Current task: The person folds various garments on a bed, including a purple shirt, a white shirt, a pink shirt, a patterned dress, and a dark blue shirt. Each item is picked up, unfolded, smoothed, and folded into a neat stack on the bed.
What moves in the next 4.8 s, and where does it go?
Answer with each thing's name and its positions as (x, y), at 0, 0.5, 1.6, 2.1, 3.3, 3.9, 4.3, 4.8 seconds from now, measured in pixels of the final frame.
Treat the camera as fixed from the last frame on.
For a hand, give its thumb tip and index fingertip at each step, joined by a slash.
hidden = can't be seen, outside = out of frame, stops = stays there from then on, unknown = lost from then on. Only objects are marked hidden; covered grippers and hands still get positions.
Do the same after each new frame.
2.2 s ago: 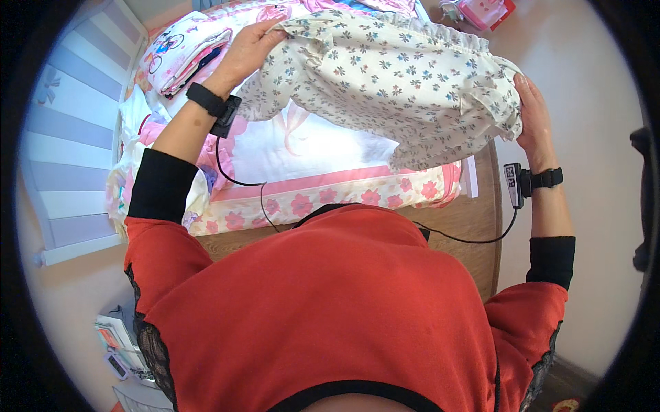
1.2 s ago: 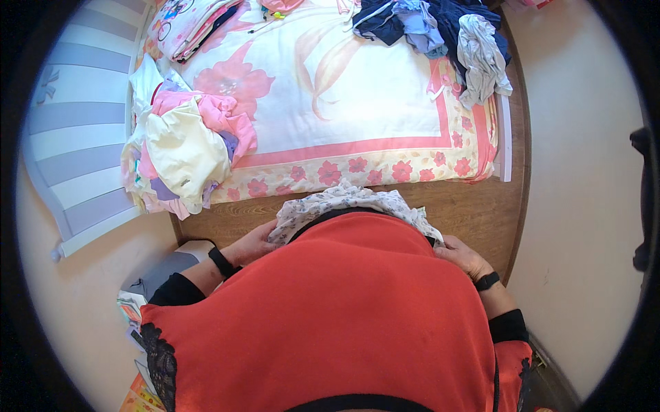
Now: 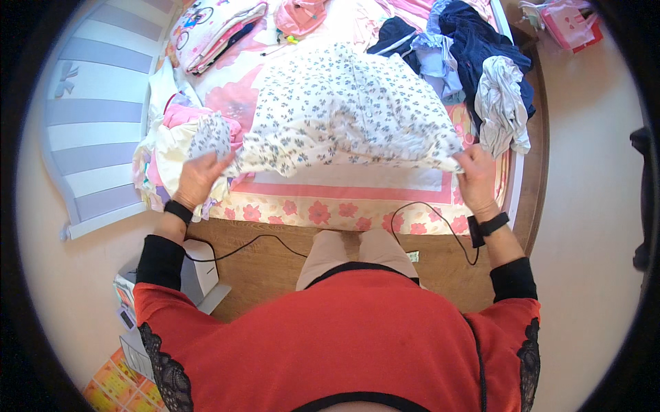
white floral blouse: (342, 111) (335, 150) (334, 139) (338, 134) (338, 143) (339, 152) (335, 143) (336, 137)
left hand: (215, 170)/(231, 153) (264, 207)/(271, 201) (318, 98)/(328, 90) (318, 99)/(320, 97) (300, 162)/(311, 149) (303, 161)/(305, 155) (290, 155)/(297, 150) (286, 146)/(291, 141)
right hand: (459, 166)/(455, 159) (393, 209)/(391, 207) (357, 105)/(350, 95) (366, 94)/(367, 95) (380, 134)/(378, 131) (377, 141)/(378, 139) (388, 130)/(384, 127) (383, 105)/(383, 104)

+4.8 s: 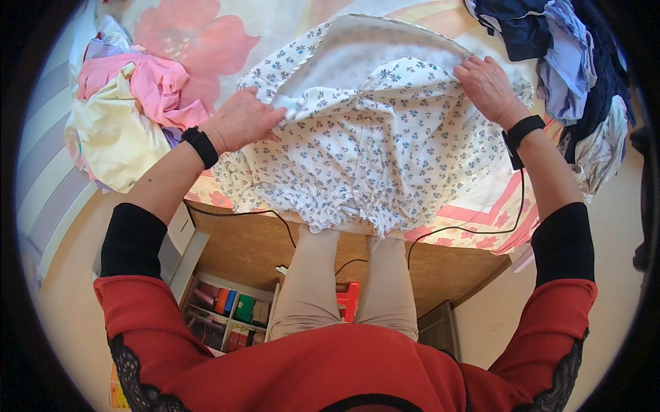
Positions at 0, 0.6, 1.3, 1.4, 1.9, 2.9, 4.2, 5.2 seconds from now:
white floral blouse: (366, 129) (365, 138) (360, 146) (360, 146) (360, 144) (363, 146) (359, 119) (385, 188)
left hand: (266, 127)/(275, 117) (215, 36)/(219, 30) (238, 136)/(233, 120) (257, 176)/(250, 158) (237, 195)/(235, 187) (181, 190)/(180, 184) (166, 204)/(164, 198) (388, 372)/(399, 369)
right hand: (466, 82)/(467, 81) (498, 70)/(502, 71) (440, 141)/(431, 125) (407, 192)/(397, 177) (385, 233)/(382, 213) (524, 197)/(525, 193) (435, 219)/(449, 206) (396, 235)/(393, 227)

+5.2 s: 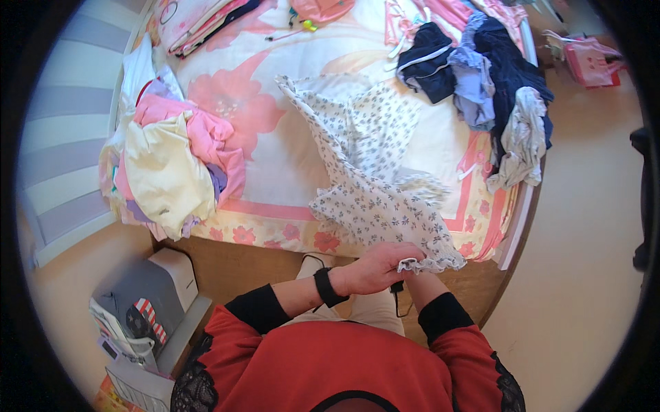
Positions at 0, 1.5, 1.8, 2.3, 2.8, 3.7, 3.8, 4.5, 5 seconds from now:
white floral blouse: (369, 175) (495, 311) (502, 263) (497, 215) stops
light grey garment: (521, 139) (521, 139) (521, 139) (523, 127) (513, 123) (430, 236) (419, 234) (201, 159) (191, 102)
left hand: (410, 269)/(417, 259) (506, 349)/(513, 346) (507, 303)/(506, 299) (453, 241)/(449, 239) (418, 266)/(416, 264) (442, 256)/(446, 225) (427, 257)/(435, 227) (154, 161)/(153, 135) (134, 85)/(131, 82)
right hand: (387, 226)/(383, 225) (480, 336)/(475, 334) (505, 278)/(501, 276) (532, 155)/(539, 144) (522, 138)/(528, 125) (468, 303)/(462, 283) (466, 300)/(460, 282) (451, 327)/(450, 316) (445, 353)/(447, 344)

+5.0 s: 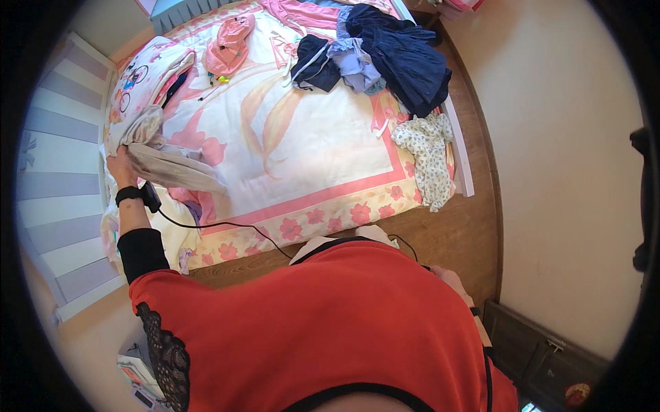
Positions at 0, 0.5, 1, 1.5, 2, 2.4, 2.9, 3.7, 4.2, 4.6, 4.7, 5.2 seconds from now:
light grey garment: (160, 154) (157, 176) (168, 186) stops
navy skirt: (406, 60) (406, 60) (406, 60) (406, 60) (407, 59) (408, 59) (441, 45) (460, 183) (395, 182) (370, 119) (379, 125) (387, 245)
left hand: (123, 145)/(119, 146) (129, 185)/(123, 189) (256, 228)/(254, 222) (334, 319)/(326, 315) (351, 330)/(342, 331) (350, 326)/(338, 325) (326, 281)/(321, 275) (415, 208)/(430, 158) (361, 176)/(361, 160) (321, 119)/(330, 101) (336, 133)/(346, 113) (349, 302)/(348, 264)
right hand: (431, 279)/(431, 271) (445, 288)/(443, 281) (468, 177)/(464, 172) (402, 74)/(402, 71) (381, 65)/(388, 50) (392, 54)/(392, 54) (460, 32)/(454, 27) (511, 166)/(494, 155) (466, 160)/(454, 158) (452, 104)/(434, 93) (467, 100)/(442, 82) (455, 261)/(418, 232)

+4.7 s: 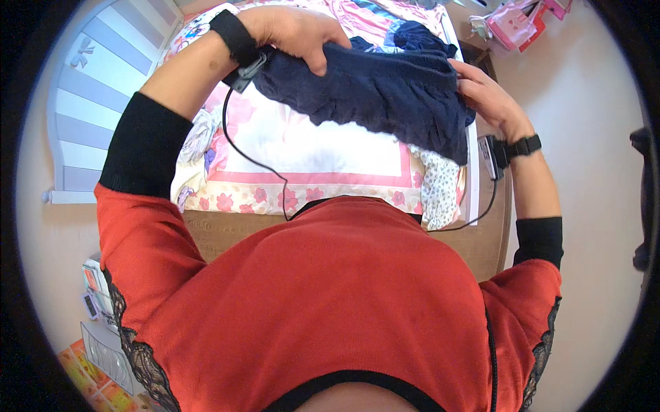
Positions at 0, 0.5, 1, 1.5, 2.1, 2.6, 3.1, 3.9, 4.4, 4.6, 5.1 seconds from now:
navy skirt: (371, 95) (344, 200) (331, 187) (495, 49) (369, 178) (376, 198) (381, 183) (279, 76) (270, 106) stops
left hand: (319, 76)/(334, 68) (284, 227)/(300, 198) (299, 177)/(308, 154) outside (333, 176)/(352, 153) (367, 200)/(389, 173) (382, 193)/(387, 175) (251, 76)/(268, 62) (278, 193)/(282, 186) (296, 195)/(301, 189) (341, 162)/(343, 158)
right hand: (452, 80)/(434, 66) (408, 233)/(377, 191) (413, 210)/(391, 179) (516, 47)/(505, 19) (426, 180)/(421, 173) (404, 176)/(394, 174) (410, 149)/(404, 149) (316, 56)/(309, 52) (349, 146)/(347, 146) (390, 141)/(389, 140) (417, 86)/(421, 79)

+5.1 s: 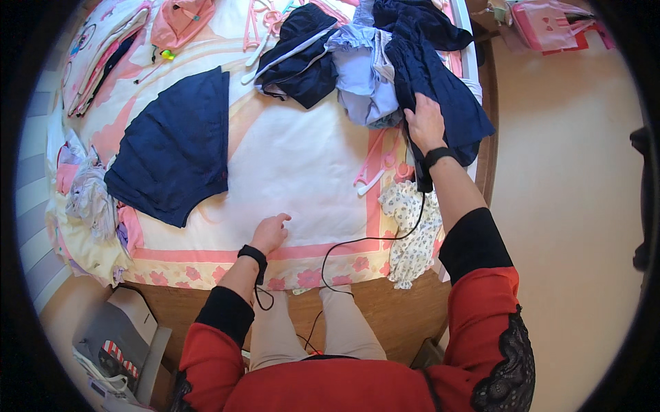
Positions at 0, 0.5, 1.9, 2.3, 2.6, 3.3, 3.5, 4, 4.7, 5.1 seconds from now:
navy shorts with gathered waistband: (445, 103) (445, 100) (344, 259) (320, 294) (315, 299) (328, 306) (382, 341) (424, 365) (478, 373) (491, 380)
left hand: (283, 231)/(287, 220) (289, 251)/(289, 242) (279, 311)/(285, 293) (275, 344)/(277, 331) (266, 333)/(260, 303) (298, 347)/(284, 323) (335, 354)/(313, 338) (462, 377)/(429, 385) (511, 369)/(508, 357) outside
right hand: (408, 111)/(416, 99) (425, 80)/(424, 75) (400, 334)/(402, 334) (364, 364)/(357, 344) (338, 372)/(324, 358) (369, 359)/(374, 355) (417, 376)/(417, 370) (477, 407)/(475, 408) outside outside

